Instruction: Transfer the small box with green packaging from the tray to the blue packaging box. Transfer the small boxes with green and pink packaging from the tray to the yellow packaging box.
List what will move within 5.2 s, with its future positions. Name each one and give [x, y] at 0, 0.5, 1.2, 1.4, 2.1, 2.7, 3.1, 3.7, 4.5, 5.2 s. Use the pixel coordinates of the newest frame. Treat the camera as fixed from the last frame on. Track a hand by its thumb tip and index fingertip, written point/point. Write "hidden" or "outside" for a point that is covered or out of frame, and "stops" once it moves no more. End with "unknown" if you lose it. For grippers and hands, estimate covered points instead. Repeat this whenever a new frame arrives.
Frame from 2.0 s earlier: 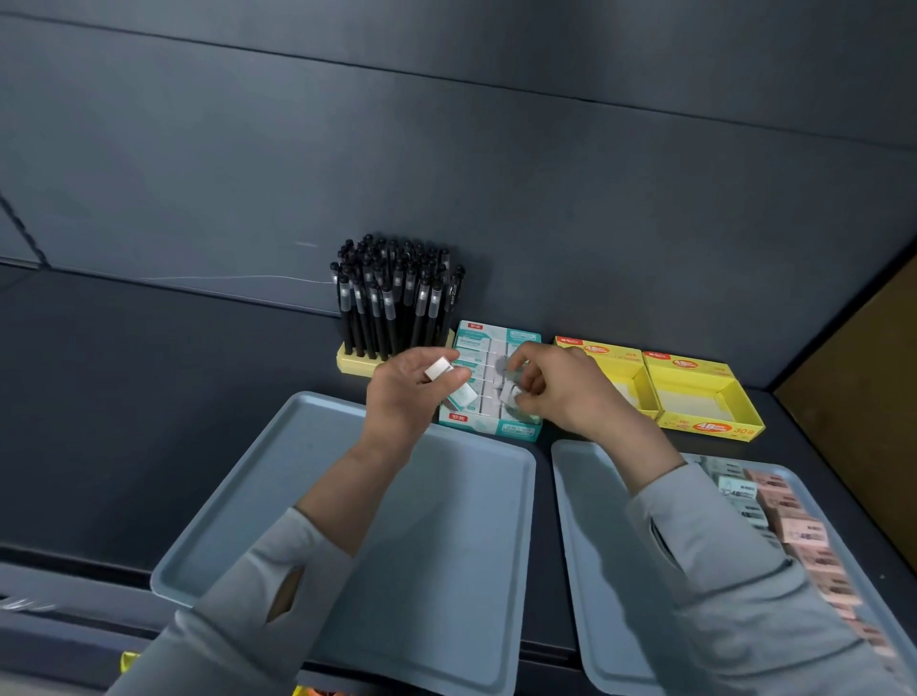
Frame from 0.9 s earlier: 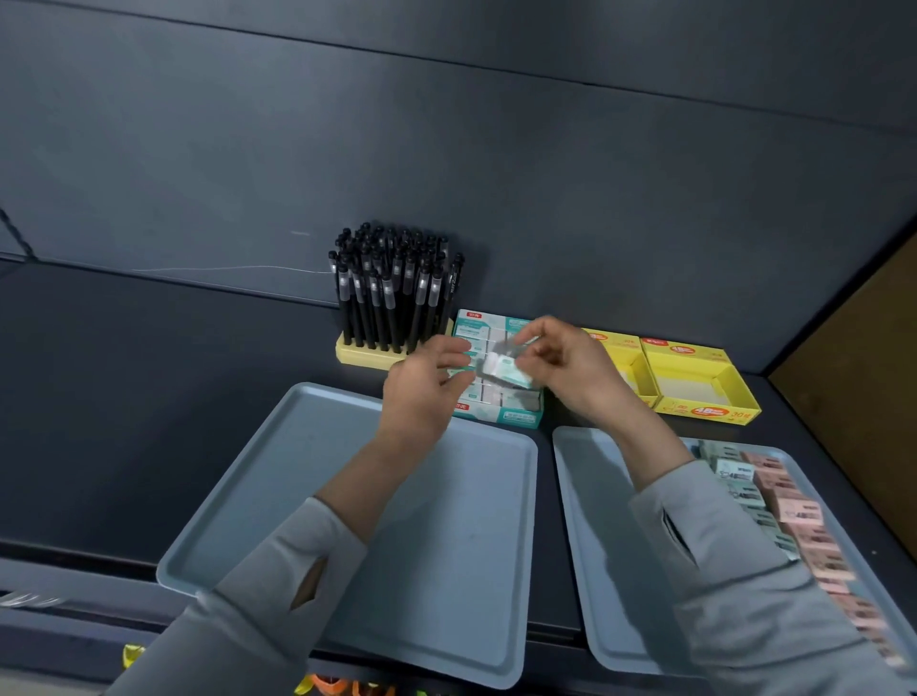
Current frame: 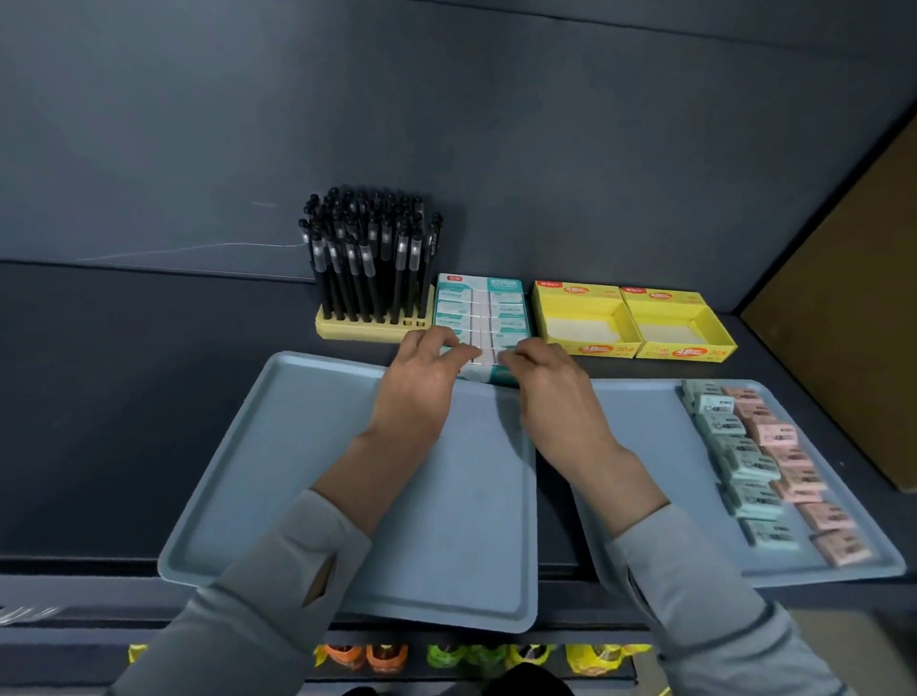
bunch of small green erasers: [748, 474] [748, 474] [754, 494] [720, 487] [677, 465] [689, 454] [670, 438] [636, 388] [520, 329] [520, 326]
small green eraser: hidden hidden hidden hidden hidden hidden hidden [744, 385] [578, 295] [563, 312]
left hand: [433, 370]/[465, 355] [484, 387]/[496, 353] [786, 544]/[743, 472] [745, 524]/[686, 461] [692, 493]/[636, 441] [674, 466]/[656, 427] [641, 432]/[615, 387] [631, 379]/[618, 378] [537, 300]/[535, 309] [529, 313]/[532, 306]
right hand: [540, 400]/[512, 364] [674, 378]/[630, 359] [735, 429]/[711, 414] [707, 434]/[689, 422] [693, 437]/[662, 402] [684, 451]/[660, 419] [688, 474]/[678, 440] [687, 392]/[700, 395] [564, 308]/[559, 303] [566, 310]/[564, 312]

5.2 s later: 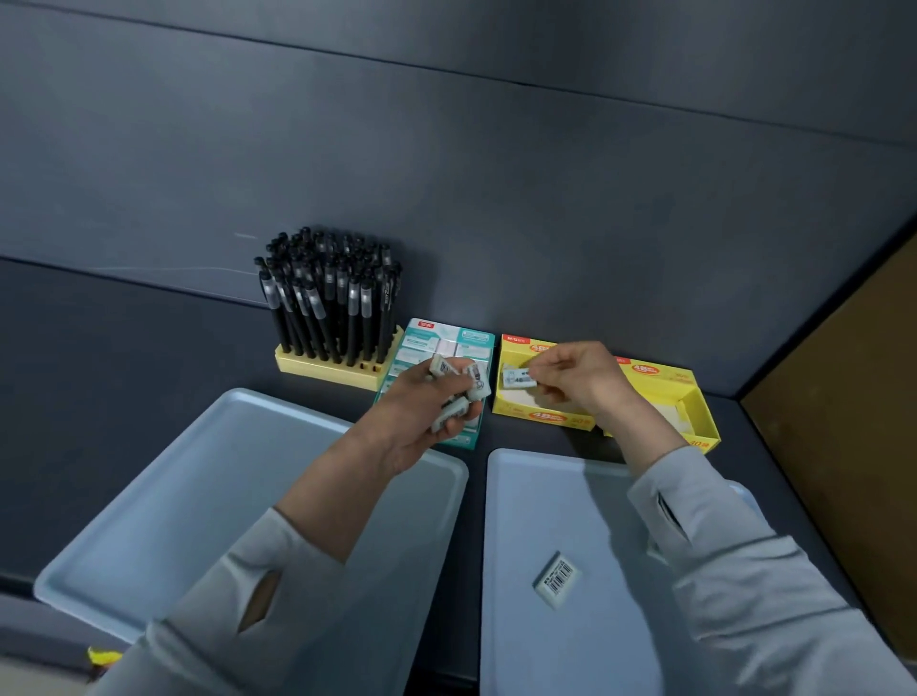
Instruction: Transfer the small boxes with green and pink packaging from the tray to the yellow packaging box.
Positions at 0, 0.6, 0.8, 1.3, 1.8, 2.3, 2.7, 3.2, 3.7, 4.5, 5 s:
bunch of small green erasers: [457, 390] [460, 390] [465, 389] [455, 387] [442, 401] [456, 396] [450, 401] [453, 401] [450, 391] [484, 382] [472, 384]
small green eraser: hidden hidden [486, 380] [523, 348] [530, 359] [518, 377] [517, 379] [515, 382] [506, 388] [510, 392] [512, 395]
small green eraser: hidden hidden hidden hidden hidden hidden hidden hidden hidden [514, 365] [560, 374]
left hand: [474, 376]/[479, 369] [480, 383]/[477, 374] [485, 386]/[481, 374] [483, 363]/[477, 375] [446, 358]/[460, 371] [458, 347]/[475, 361] [453, 346]/[469, 363] [454, 350]/[471, 365] [451, 364]/[472, 349] [507, 375]/[515, 364] [476, 352]/[490, 358]
right hand: [533, 373]/[531, 374] [516, 398]/[520, 383] [515, 394]/[521, 381] [529, 360]/[524, 351] [535, 367]/[532, 350] [542, 393]/[525, 374] [522, 389]/[519, 373] [514, 396]/[525, 383] [513, 405]/[513, 399] [531, 379]/[521, 360] [565, 377]/[562, 363]

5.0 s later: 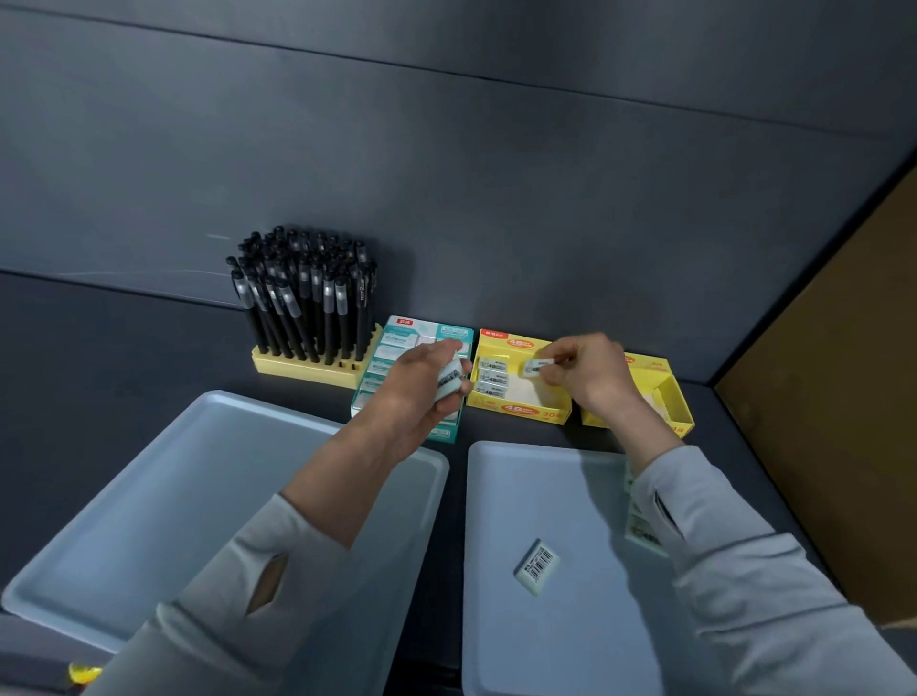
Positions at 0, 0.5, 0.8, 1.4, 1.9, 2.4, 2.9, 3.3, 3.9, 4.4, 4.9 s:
bunch of small green erasers: [450, 377] [457, 371] [469, 366] [454, 371] [458, 365] [476, 364] [459, 361] [459, 362] [474, 361] [469, 360] [463, 360]
small green eraser: [539, 366] [520, 365] [519, 366] [518, 369] hidden hidden hidden hidden hidden hidden hidden
small green eraser: hidden hidden hidden [537, 370] [517, 381] [518, 381] [520, 381] [520, 381] [520, 381] [520, 381] hidden
small green eraser: hidden hidden hidden hidden hidden [488, 356] [531, 348] [517, 385] [518, 389] [520, 393] hidden
small green eraser: hidden hidden hidden hidden hidden hidden hidden hidden [480, 348] [509, 338] [495, 358]
left hand: [453, 345]/[467, 351] [461, 343]/[477, 348] [476, 352]/[485, 356] [450, 336]/[462, 338] [462, 354]/[470, 348] [492, 353]/[488, 360] [455, 358]/[470, 350] [459, 344]/[467, 346] [477, 354]/[480, 376] [463, 378]/[479, 346] [457, 368]/[459, 342]
right hand: [544, 369]/[541, 355] [534, 371]/[521, 367] [515, 341]/[509, 346] [550, 360]/[545, 364] [523, 392]/[522, 375] [500, 326]/[498, 350] [537, 366]/[532, 343] [527, 388]/[523, 385] [507, 333]/[504, 352] [524, 338]/[517, 335] [504, 363]/[505, 351]

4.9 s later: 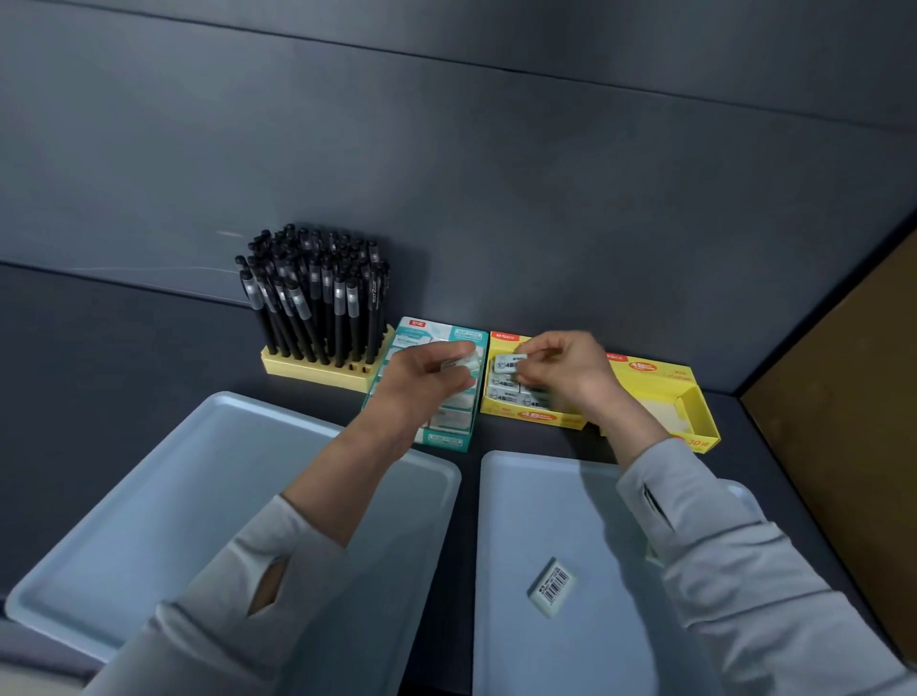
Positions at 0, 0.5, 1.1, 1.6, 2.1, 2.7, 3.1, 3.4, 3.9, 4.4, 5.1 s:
small green eraser with barcode: [552, 587] [552, 587] [552, 587] [552, 587] [552, 587] [567, 562] hidden hidden hidden hidden hidden
bunch of small green erasers: [666, 539] [666, 539] [666, 539] [666, 539] [666, 539] [666, 539] [648, 549] [631, 548] [616, 548] [579, 522] [527, 484]
small green eraser: hidden hidden hidden hidden hidden hidden hidden [646, 512] [648, 497] [637, 481] hidden
left hand: [471, 375]/[473, 347] [476, 380]/[467, 346] [514, 379]/[505, 364] [487, 411]/[489, 399] [517, 401]/[523, 377] [577, 573]/[586, 548] [700, 599]/[623, 488] [671, 582]/[603, 499] [653, 567]/[598, 506] [596, 506]/[574, 516] [518, 434]/[549, 445]
right hand: [520, 369]/[520, 356] [507, 344]/[506, 351] [557, 381]/[549, 354] [560, 380]/[540, 375] [599, 395]/[577, 389] [708, 500]/[685, 501] [642, 510]/[634, 497] [656, 517]/[661, 517] [658, 503]/[665, 497] [645, 488]/[653, 480] [596, 490]/[596, 475]

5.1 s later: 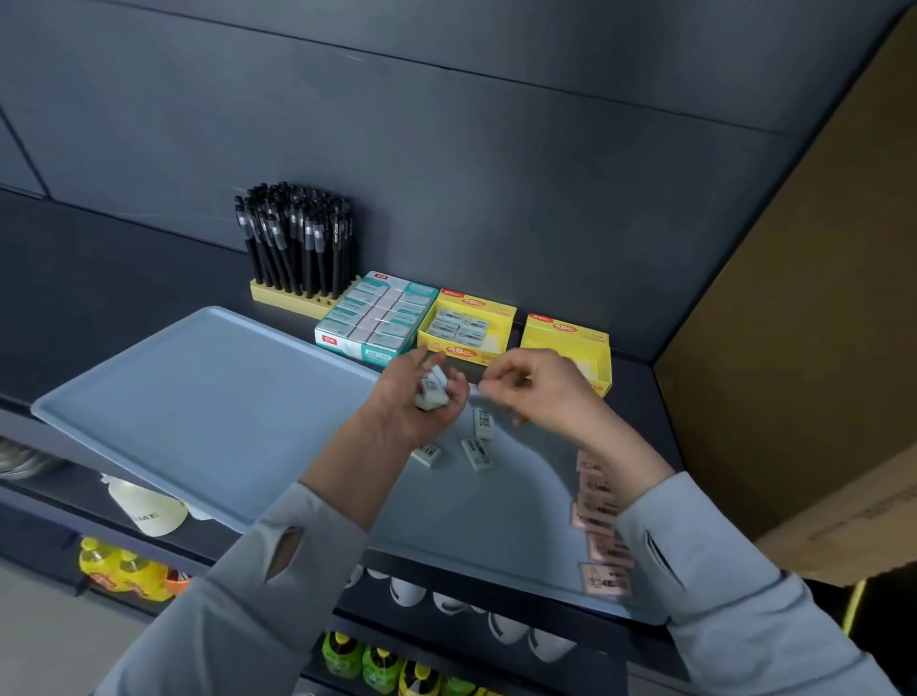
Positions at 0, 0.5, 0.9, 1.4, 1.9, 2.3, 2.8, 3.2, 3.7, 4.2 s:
bunch of small green erasers: [433, 389] [433, 399] [422, 386] [382, 342] [377, 311] [379, 300] [381, 303] [390, 307] [401, 316] [389, 314]
small green eraser: [426, 453] [426, 453] [426, 453] [448, 383] [476, 307] [481, 304] [442, 315] hidden hidden hidden
small green eraser: hidden hidden hidden hidden hidden hidden hidden [397, 291] [453, 290] [479, 310]
left hand: [429, 347]/[451, 357] [406, 348]/[455, 366] [422, 343]/[439, 348] [408, 303]/[400, 313] [399, 274]/[389, 281] [400, 266]/[392, 273] [390, 282]/[395, 272] [395, 290]/[412, 277] [413, 284]/[420, 287] [408, 287]/[413, 292]
right hand: [476, 387]/[482, 380] [482, 390]/[476, 368] [485, 388]/[478, 383] [461, 387]/[456, 379] [479, 318]/[477, 303] [488, 307]/[488, 295] [444, 327]/[450, 316] [454, 317]/[451, 318] [459, 280]/[461, 282] [482, 322]/[480, 302]

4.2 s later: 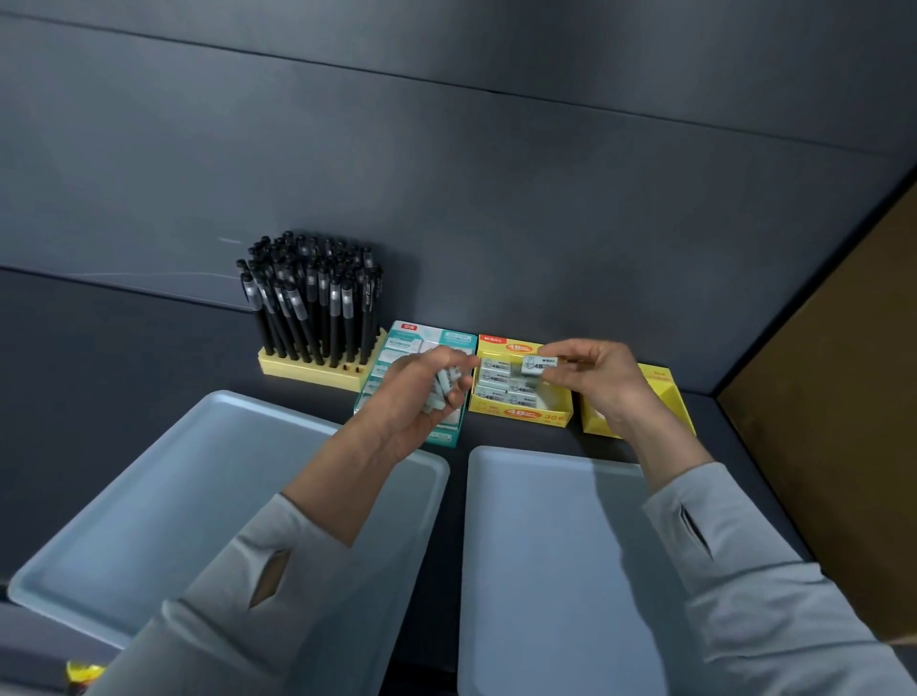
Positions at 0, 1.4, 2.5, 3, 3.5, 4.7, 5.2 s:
bunch of small green erasers: [443, 386] [439, 376] [437, 372] [448, 369] [451, 370] [485, 366] [451, 378]
small green eraser: hidden [507, 363] [493, 386] hidden hidden hidden hidden
small green eraser: hidden hidden hidden [488, 372] [543, 364] hidden hidden
small green eraser: hidden hidden hidden hidden hidden [493, 360] [520, 354]
left hand: [470, 357]/[470, 358] [435, 362]/[445, 346] [439, 359]/[449, 351] [476, 365]/[479, 366] [450, 359]/[459, 354] [487, 368]/[483, 358] [450, 388]/[465, 342]
right hand: [544, 378]/[540, 356] [513, 377]/[509, 356] [495, 402]/[486, 390] [484, 344]/[480, 358] [548, 365]/[547, 352] [503, 330]/[504, 352] [523, 368]/[518, 346]

